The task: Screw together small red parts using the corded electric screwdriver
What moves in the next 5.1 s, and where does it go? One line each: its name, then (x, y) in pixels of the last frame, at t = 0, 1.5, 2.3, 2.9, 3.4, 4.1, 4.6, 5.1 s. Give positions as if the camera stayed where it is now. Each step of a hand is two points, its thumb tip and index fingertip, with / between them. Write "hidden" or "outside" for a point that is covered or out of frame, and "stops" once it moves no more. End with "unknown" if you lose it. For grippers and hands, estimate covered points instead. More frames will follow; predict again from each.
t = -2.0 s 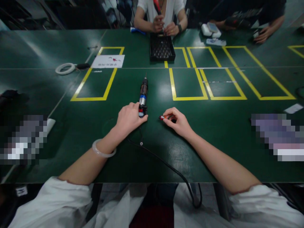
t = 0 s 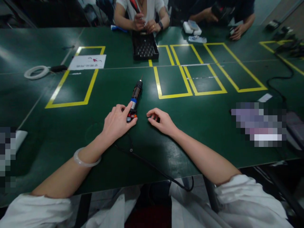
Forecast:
corded electric screwdriver: (135, 99) (54, 85) (49, 87) stops
small red part: (134, 117) (52, 97) (146, 124) (149, 121) (148, 119) stops
left hand: (136, 118)/(131, 102) (66, 94)/(59, 89) (144, 117)/(150, 111) (149, 122)/(148, 122) (148, 123)/(147, 119) stops
right hand: (149, 119)/(147, 117) (149, 121)/(147, 120) (145, 127)/(146, 124) (147, 125)/(148, 121) (148, 121)/(149, 121) (148, 122)/(149, 118) stops

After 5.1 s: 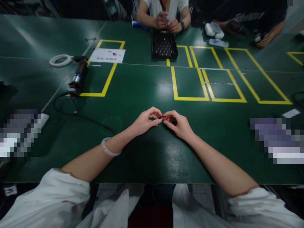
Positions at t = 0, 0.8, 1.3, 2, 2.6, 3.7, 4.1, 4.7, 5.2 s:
corded electric screwdriver: (78, 75) (78, 75) (78, 75) (78, 75) (77, 75) (158, 104) (160, 105) stops
left hand: (162, 122)/(161, 117) (162, 119)/(165, 114) (162, 121)/(160, 117) (134, 91)/(134, 86) (88, 92)/(75, 87) (155, 127)/(154, 108) (156, 129)/(156, 110) (156, 129)/(156, 110) (159, 126)/(155, 110)

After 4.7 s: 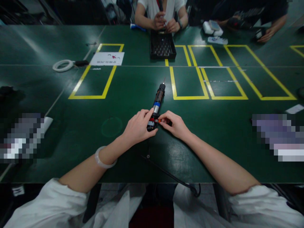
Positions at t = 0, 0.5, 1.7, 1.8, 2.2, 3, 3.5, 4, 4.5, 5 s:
corded electric screwdriver: (157, 105) (159, 104) (158, 103) (155, 104) (127, 96) (80, 76) (78, 76) stops
small red part: (159, 121) (159, 121) (154, 121) (152, 121) (127, 111) (82, 89) (94, 88) (109, 88) (126, 87) (163, 120)
left hand: (156, 129)/(155, 110) (158, 126)/(154, 110) (155, 123)/(153, 106) (153, 123)/(151, 106) (130, 113)/(123, 99) (92, 87)/(75, 85) (82, 85)/(72, 86) (76, 85)/(71, 85) (125, 87)/(128, 88) (162, 112)/(166, 108)

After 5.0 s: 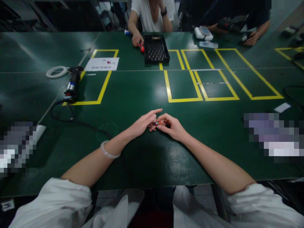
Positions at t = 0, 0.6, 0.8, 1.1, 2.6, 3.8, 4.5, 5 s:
corded electric screwdriver: (73, 84) (73, 84) (73, 84) (73, 84) (73, 84) (72, 82) (95, 91) (146, 106)
left hand: (157, 116)/(162, 111) (161, 122)/(160, 123) (161, 123)/(159, 123) (161, 122)/(160, 120) (159, 122)/(158, 118) (88, 96)/(67, 89) (106, 105)/(95, 98) (151, 126)/(147, 111)
right hand: (157, 127)/(157, 123) (159, 125)/(159, 120) (161, 122)/(160, 119) stops

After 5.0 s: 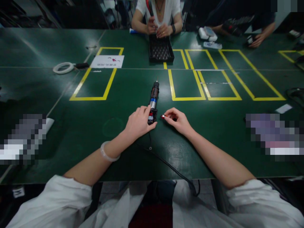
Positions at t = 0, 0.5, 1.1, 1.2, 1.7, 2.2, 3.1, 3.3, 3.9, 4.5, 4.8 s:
corded electric screwdriver: (153, 101) (158, 104) (160, 104) (160, 104) (160, 103) (161, 104) (101, 86) (89, 82) (84, 81) stops
small red part: (164, 117) (162, 120) (160, 120) (160, 120) (159, 120) (158, 120) (103, 97) hidden hidden hidden (161, 124)
left hand: (155, 122)/(151, 107) (158, 126)/(155, 111) (159, 126)/(156, 111) (159, 126)/(156, 111) (159, 122)/(155, 107) (158, 122)/(155, 107) (107, 98)/(98, 88) (94, 95)/(84, 85) (85, 93)/(74, 90) (162, 122)/(166, 112) (161, 122)/(164, 111)
right hand: (164, 118)/(165, 117) (163, 123)/(162, 120) (161, 122)/(161, 120) (162, 121)/(161, 120) (161, 121)/(158, 120) (162, 121)/(159, 119) (163, 120)/(161, 120) (163, 120)/(161, 121) (163, 120)/(160, 121) (161, 125)/(160, 116) (160, 128)/(160, 124)

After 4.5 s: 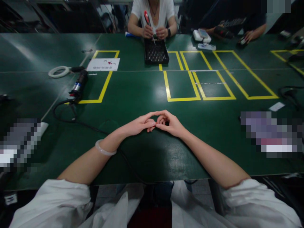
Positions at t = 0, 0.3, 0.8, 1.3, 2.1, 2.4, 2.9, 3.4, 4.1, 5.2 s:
corded electric screwdriver: (79, 85) (79, 85) (79, 85) (79, 85) (79, 85) (79, 85) (79, 85) (79, 85) (80, 85) (152, 105)
small red part: hidden (156, 125) (156, 122) (156, 122) (157, 121) (156, 121) (156, 120) (156, 120) (155, 121) (159, 119)
left hand: (157, 123)/(161, 113) (156, 124)/(160, 113) (154, 118)/(154, 122) (157, 125)/(155, 122) (156, 125)/(153, 120) (156, 126)/(153, 119) (155, 123)/(153, 119) (142, 107)/(144, 106) (83, 100)/(75, 97) (154, 126)/(151, 110)
right hand: (156, 126)/(155, 117) (155, 129)/(155, 125) (156, 125)/(157, 122) (157, 121)/(157, 121) (157, 124)/(157, 121) (159, 124)/(157, 122) (157, 124)/(157, 120) (157, 123)/(157, 120) (157, 124)/(156, 120) (158, 121)/(161, 118)

